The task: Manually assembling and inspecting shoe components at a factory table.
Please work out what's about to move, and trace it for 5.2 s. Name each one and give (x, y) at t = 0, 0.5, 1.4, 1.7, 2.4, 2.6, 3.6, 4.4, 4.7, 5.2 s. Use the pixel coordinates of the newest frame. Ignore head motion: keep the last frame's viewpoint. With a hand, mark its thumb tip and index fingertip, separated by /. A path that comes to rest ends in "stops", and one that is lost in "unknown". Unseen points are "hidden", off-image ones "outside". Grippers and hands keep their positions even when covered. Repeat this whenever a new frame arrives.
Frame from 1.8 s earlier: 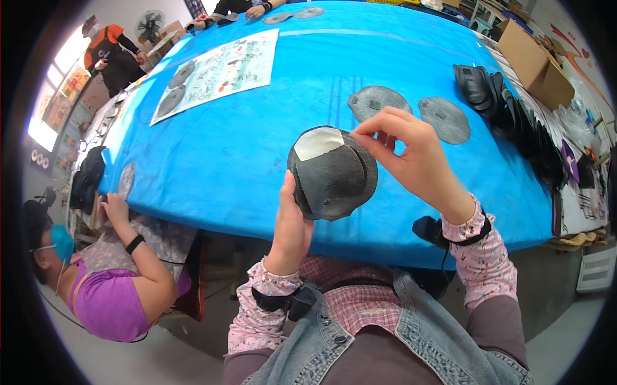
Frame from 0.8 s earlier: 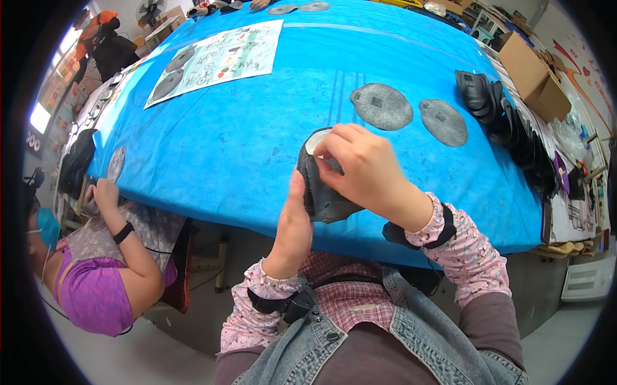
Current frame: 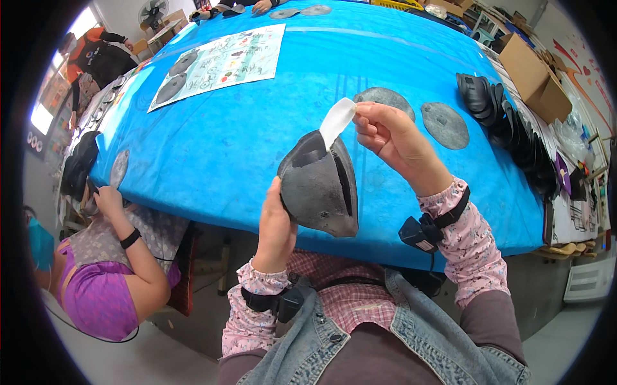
small white patch: (336, 121) (306, 55) (300, 139) (295, 150) (312, 163) (305, 158) (286, 179) (289, 181) (285, 186) (283, 181)
curved black shoe pad: (314, 187) (261, 184) (211, 228) (214, 228) (221, 224) (222, 224) (268, 206) (262, 216) (259, 222) (253, 229)
gray oval shoe piece: (345, 183) (281, 175) (227, 216) (228, 216) (236, 212) (237, 212) (279, 191) (271, 196) (269, 203) (261, 210)
left hand: (273, 179)/(297, 168) (230, 190)/(248, 180) (186, 232)/(196, 217) (188, 233)/(198, 215) (195, 227)/(208, 209) (199, 225)/(212, 208) (251, 198)/(272, 182) (249, 201)/(269, 186) (246, 208)/(264, 191) (238, 216)/(256, 198)
right hand: (361, 106)/(350, 111) (349, 50)/(338, 57) (329, 154)/(324, 151) (332, 171)/(316, 164) (331, 178)/(324, 176) (329, 177)/(321, 171) (320, 195)/(311, 190) (279, 169)/(282, 159) (278, 161)/(281, 155) (285, 169)/(289, 164)

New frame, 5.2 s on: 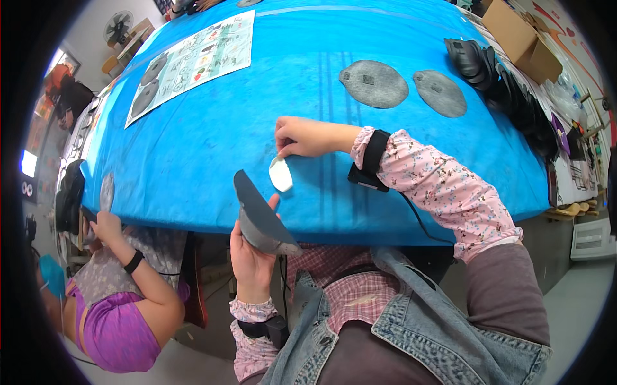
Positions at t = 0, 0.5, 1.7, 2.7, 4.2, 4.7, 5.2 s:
curved black shoe pad: (256, 232) (244, 243) (265, 210) (235, 240) (294, 187) (296, 187) (298, 176)
gray oval shoe piece: (262, 210) (249, 221) (274, 192) (240, 220) (293, 170) (294, 173) (296, 163)
left hand: (239, 222)/(255, 199) (225, 233)/(237, 208) (241, 206)/(262, 184) (215, 233)/(229, 211) (252, 214)/(280, 188) (248, 212)/(275, 188) (255, 202)/(282, 180)
right hand: (280, 161)/(283, 155) (290, 151)/(291, 145) (307, 153)/(310, 149) (298, 163)/(300, 161) (344, 175)/(336, 141) (335, 198)/(341, 140) (325, 200)/(333, 143)

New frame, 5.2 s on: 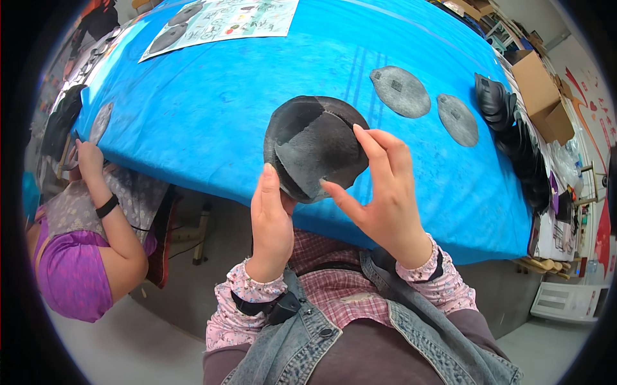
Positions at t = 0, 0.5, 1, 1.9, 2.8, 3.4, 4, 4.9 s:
curved black shoe pad: (316, 151) (328, 150) (351, 141) (367, 131) (448, 160) (521, 180) (475, 205) (452, 151)
gray oval shoe piece: (318, 138) (309, 140) (322, 151) (346, 143) (359, 158) (389, 182) (411, 167) (411, 167)
left hand: (263, 166)/(294, 152) (279, 171)/(307, 165) (304, 165)/(308, 189) (338, 149)/(342, 150) (291, 143)/(321, 126) (334, 165)/(346, 167) (370, 190)/(351, 176) (424, 196)/(439, 111)
right hand: (335, 183)/(364, 128) (325, 192)/(364, 128) (344, 185)/(376, 123) (367, 166)/(384, 123) (484, 158)/(425, 138) (552, 197)/(501, 148) (504, 218)/(475, 181) (479, 175)/(475, 133)

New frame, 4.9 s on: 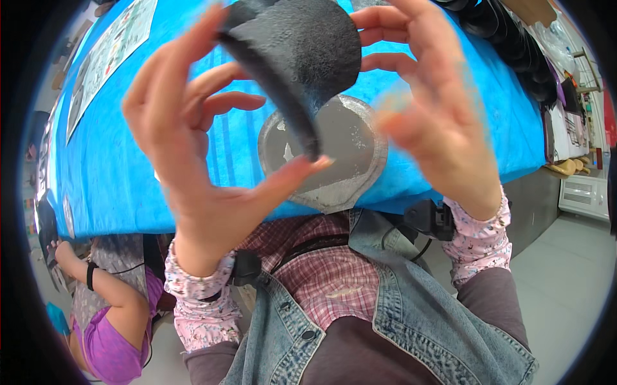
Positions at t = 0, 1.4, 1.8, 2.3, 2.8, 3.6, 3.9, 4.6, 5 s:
curved black shoe pad: (294, 58) (324, 152) (324, 154) (325, 154) (324, 153) (322, 151) (322, 150) (326, 150) (331, 149)
left hand: (320, 159)/(178, 20) (304, 211)/(279, 140) (302, 207)/(281, 137) (301, 205)/(284, 138) (302, 208)/(283, 138) (299, 198)/(278, 128) (296, 199)/(277, 130) (301, 200)/(282, 133) (308, 198)/(290, 131)
right hand: (354, 89)/outside (370, 161)/(392, 169) (366, 160)/(387, 171) (367, 161)/(388, 172) (367, 160)/(388, 170) (364, 153)/(385, 163) (363, 153)/(383, 163) (366, 157)/(387, 165) (381, 159)/(393, 153)

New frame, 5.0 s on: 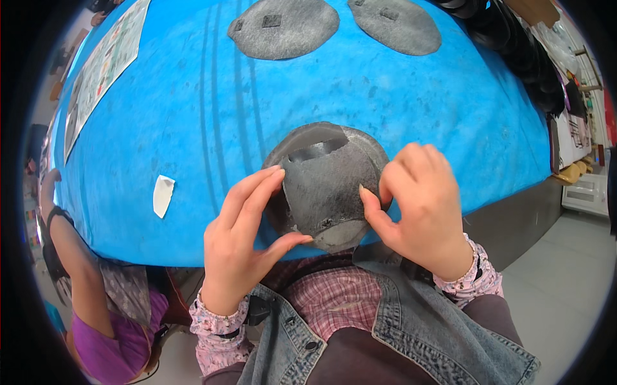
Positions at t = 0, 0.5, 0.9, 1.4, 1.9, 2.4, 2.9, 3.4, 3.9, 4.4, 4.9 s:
curved black shoe pad: (327, 187) (325, 170) (316, 168) (314, 173) (321, 168) (327, 167) (316, 181) (315, 202) (338, 204) (317, 178) (335, 184)
gray oval shoe piece: (325, 135) (325, 135) (288, 186) (311, 181) (321, 174) (333, 173) (323, 171) (320, 180) (337, 181) (320, 163) (335, 167)
left hand: (305, 234)/(282, 171) (291, 240)/(238, 162) (221, 207)/(280, 178) (202, 226)/(274, 167) unknown
right hand: (380, 194)/(394, 189) (348, 236)/(327, 192) (332, 251)/(310, 196) (331, 253)/(309, 197) (327, 252)/(308, 198) (330, 261)/(305, 198) (331, 280)/(300, 233) (433, 229)/(450, 157) (425, 96)/(357, 102) (446, 97)/(360, 98) (408, 117)/(365, 111)

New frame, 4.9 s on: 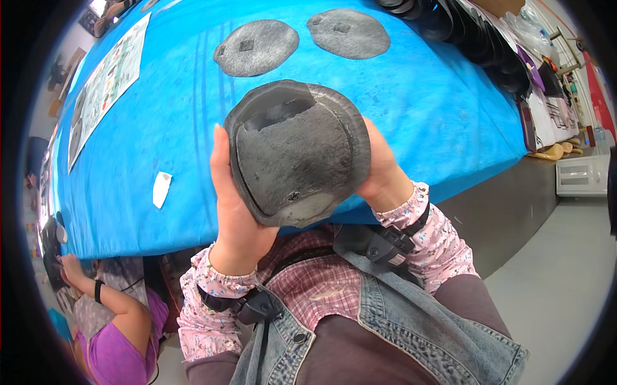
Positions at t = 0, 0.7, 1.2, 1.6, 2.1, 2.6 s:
curved black shoe pad: (291, 156) (283, 149) (309, 165) (305, 163) (297, 173) (278, 168)
gray oval shoe piece: (297, 151) (288, 144) (314, 159) (307, 155) (299, 160) (275, 153)
left hand: (212, 134)/(275, 110) (200, 146)/(257, 114) (238, 144)/(281, 106) (230, 145)/(275, 114) (206, 154)/(268, 119) (208, 159)/(265, 128)
right hand: (345, 105)/(308, 103) (371, 82)/(299, 95) (322, 103)/(270, 105) (322, 95)/(281, 95) (322, 94)/(271, 107) unknown

